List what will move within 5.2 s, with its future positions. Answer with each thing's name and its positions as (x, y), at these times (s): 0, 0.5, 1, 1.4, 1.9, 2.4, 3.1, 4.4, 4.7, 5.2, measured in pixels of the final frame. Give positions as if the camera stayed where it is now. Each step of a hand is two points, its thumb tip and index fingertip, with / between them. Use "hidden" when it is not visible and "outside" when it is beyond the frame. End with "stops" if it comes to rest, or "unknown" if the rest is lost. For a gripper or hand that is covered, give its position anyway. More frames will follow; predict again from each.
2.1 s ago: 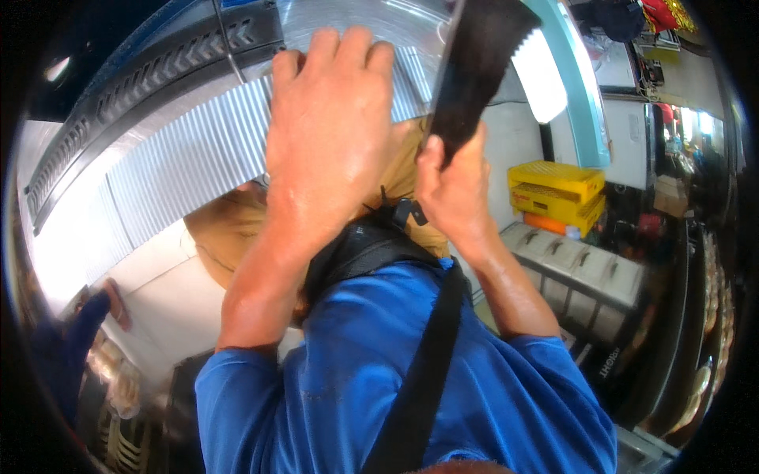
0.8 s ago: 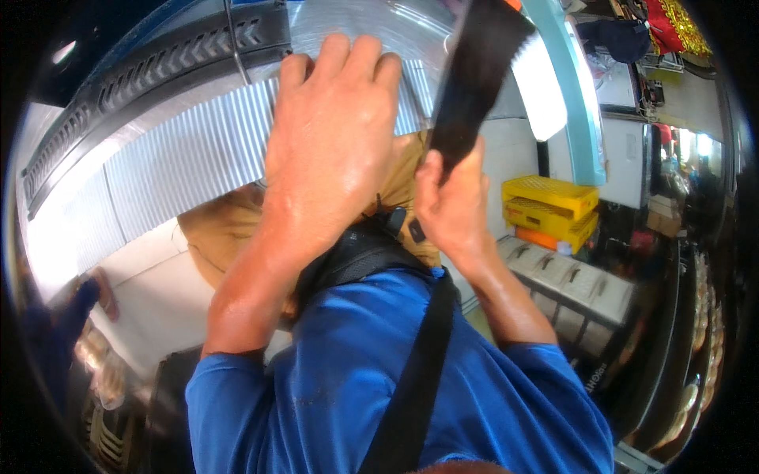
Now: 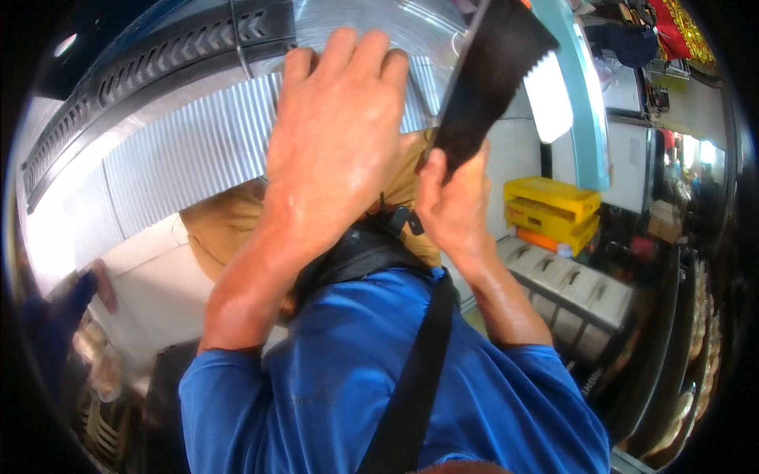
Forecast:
black cleaver knife: (486, 77) (464, 71) (497, 86) (489, 77) (483, 77) (508, 103) (482, 88) (470, 40) (485, 44) (521, 62)
long ribbed aluminium heat sink: (190, 154) (187, 154) (190, 151) (194, 146) (191, 154) (184, 144) (182, 137) (188, 102) (190, 99) (224, 90)
left hand: (395, 130)/(400, 60) (386, 132)/(392, 62) (391, 129)/(398, 59) (396, 129)/(400, 58) (395, 129)/(398, 54) (389, 130)/(389, 52) (378, 151)/(380, 59) (398, 85)/(404, 44) (394, 94)/(404, 48) (408, 137)/(415, 55)
right hand: (432, 153)/(456, 135) (437, 153)/(458, 131) (432, 152)/(458, 132) (434, 150)/(457, 132) (424, 145)/(449, 132) (502, 155)/(499, 139) (482, 138)/(459, 132) (492, 145)/(440, 101) (486, 138)/(445, 101) (501, 140)/(473, 122)

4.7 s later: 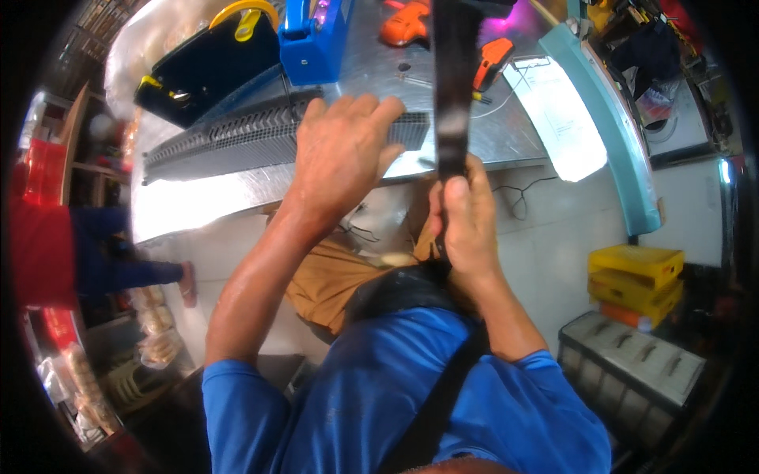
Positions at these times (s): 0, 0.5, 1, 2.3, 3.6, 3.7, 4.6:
black cleaver knife: (453, 95) (488, 101) (480, 106) (438, 95) (624, 212) (619, 222) (600, 177)
long ribbed aluminium heat sink: (261, 147) (283, 145) (277, 151) (284, 165) (444, 173) (454, 171) (343, 153)
left hand: (396, 148)/(396, 113) (413, 182)/(410, 117) (391, 192)/(402, 128) (336, 218)/(332, 216) (266, 175)/(256, 162) (276, 169)/(266, 153) (318, 288)/(310, 232)
right hand: (456, 172)/(442, 151) (477, 174)/(467, 165) (455, 180)/(456, 167) (432, 180)/(438, 168) (558, 264)/(595, 214) (559, 271)/(591, 226) (540, 239)/(552, 196)

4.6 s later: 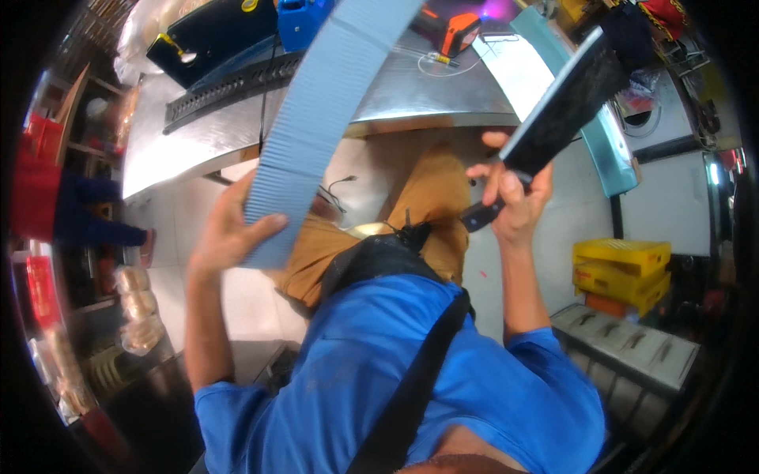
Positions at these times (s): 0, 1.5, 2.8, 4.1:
black cleaver knife: (560, 113) (461, 58) (294, 106) (293, 108)
long ribbed aluminium heat sink: (323, 101) (381, 115) (352, 89) (281, 98)
left hand: (291, 225)/(289, 175) (278, 172)/(270, 97) (275, 144)/(263, 102) (229, 77)/(223, 56)
right hand: (507, 172)/(517, 137) (446, 100)/(444, 92) (300, 168)/(307, 161) (293, 160)/(306, 152)

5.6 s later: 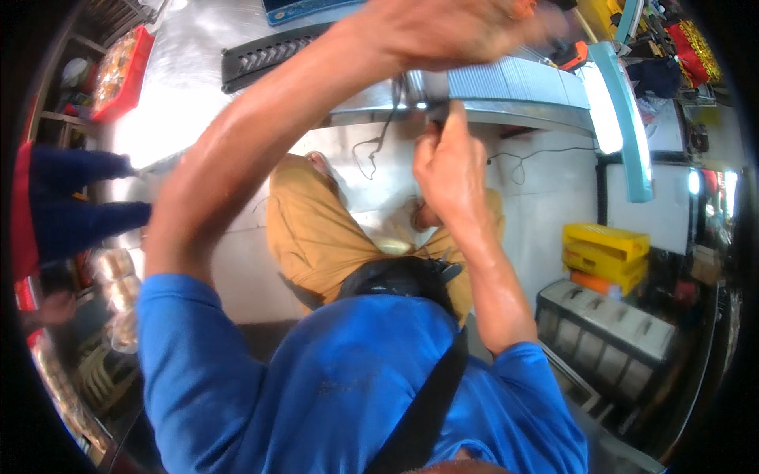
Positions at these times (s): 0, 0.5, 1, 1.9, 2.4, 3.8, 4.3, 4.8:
black cleaver knife: (436, 89) (434, 64) (441, 66) (431, 62) (444, 63) (387, 61) (314, 96) (224, 102)
left hand: (542, 16)/outside (405, 109)/(403, 52) (411, 112)/(400, 54) (398, 114)/(395, 83) (454, 190)/(445, 167) (406, 173)/(398, 172) (329, 200)/(325, 183) (278, 169)/(279, 174)
right hand: (431, 128)/(442, 115) (437, 133)/(451, 128) (435, 133)/(449, 129) (433, 136)/(451, 128) (438, 136)/(454, 129) (427, 93)/(449, 48) (444, 108)/(465, 49) (448, 102)/(468, 49)

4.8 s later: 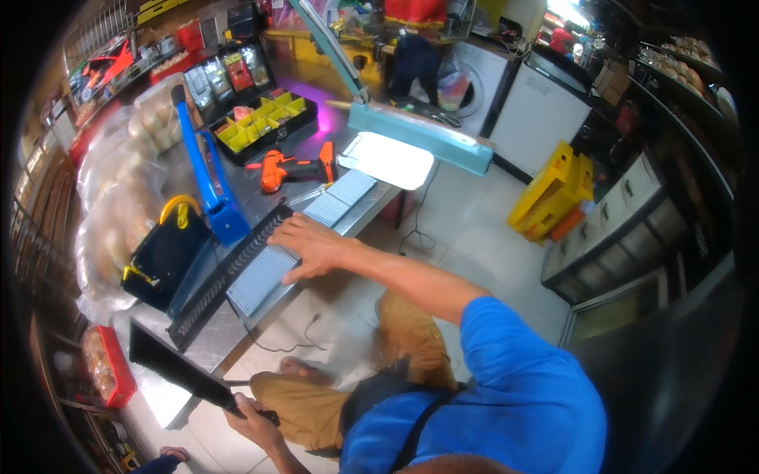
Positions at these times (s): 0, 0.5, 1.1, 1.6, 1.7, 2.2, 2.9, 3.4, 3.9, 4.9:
black cleaver knife: (184, 373) (180, 382) (176, 398) (175, 403) (175, 403) (170, 405) (177, 369) (207, 345) (214, 339) (219, 280)
long ribbed aluminium heat sink: (311, 228) (307, 233) (307, 233) (307, 233) (307, 233) (307, 233) (306, 228) (291, 235) stops
blue heat sealer with cord: (210, 178) (210, 178) (210, 178) (210, 183) (208, 175) (202, 146) stops
left hand: (237, 393)/(242, 395) (236, 406)/(240, 396) (232, 414)/(239, 408) (230, 419)/(236, 414) (230, 418)/(235, 412) (226, 420)/(233, 413) (233, 399)/(237, 395) (236, 402)/(233, 405) (194, 381)/(185, 382) (281, 324)/(265, 310)
right hand: (289, 285)/(271, 241) (264, 279)/(251, 246) (226, 293)/(217, 286) (233, 228)/(227, 212) (231, 225)/(228, 208) (222, 240)/(224, 214) (335, 200)/(347, 173) (279, 274)/(264, 233) (278, 278)/(260, 250) (305, 355)/(295, 327)

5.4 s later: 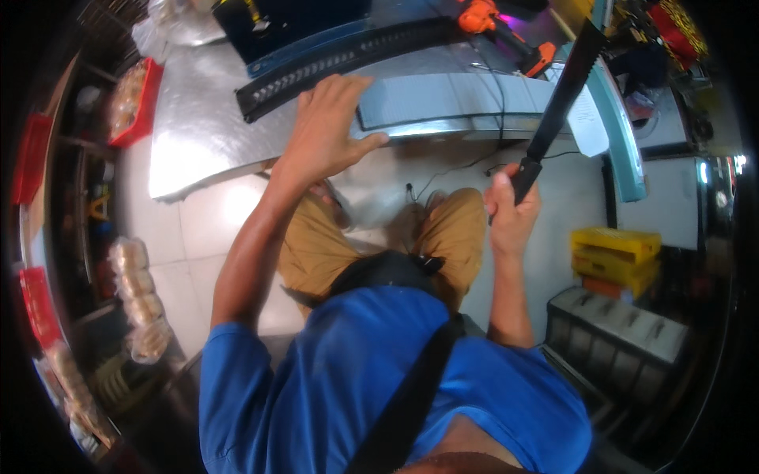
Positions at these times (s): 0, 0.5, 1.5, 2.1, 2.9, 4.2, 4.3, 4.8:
black cleaver knife: (560, 104) (460, 93) (474, 46) (506, 43) (483, 54) (488, 16) (427, 37) (278, 64)
long ribbed aluminium heat sink: (460, 95) (469, 105) (457, 111) (405, 102) (299, 108) (245, 150) (225, 153) (210, 164)
left hand: (378, 137)/(370, 80) (379, 149)/(368, 117) (349, 148)/(362, 155) (286, 152)/(289, 144) (308, 52)/(313, 46) (243, 131)/(236, 117) (229, 130)/(225, 122) (217, 141)/(217, 136)
right hand: (497, 176)/(500, 177) (442, 192)/(420, 189) (481, 119)/(500, 123) (507, 110)/(519, 107) (503, 117)/(519, 111) (475, 131)/(472, 121) (431, 153)/(426, 136) (283, 108)/(288, 109)

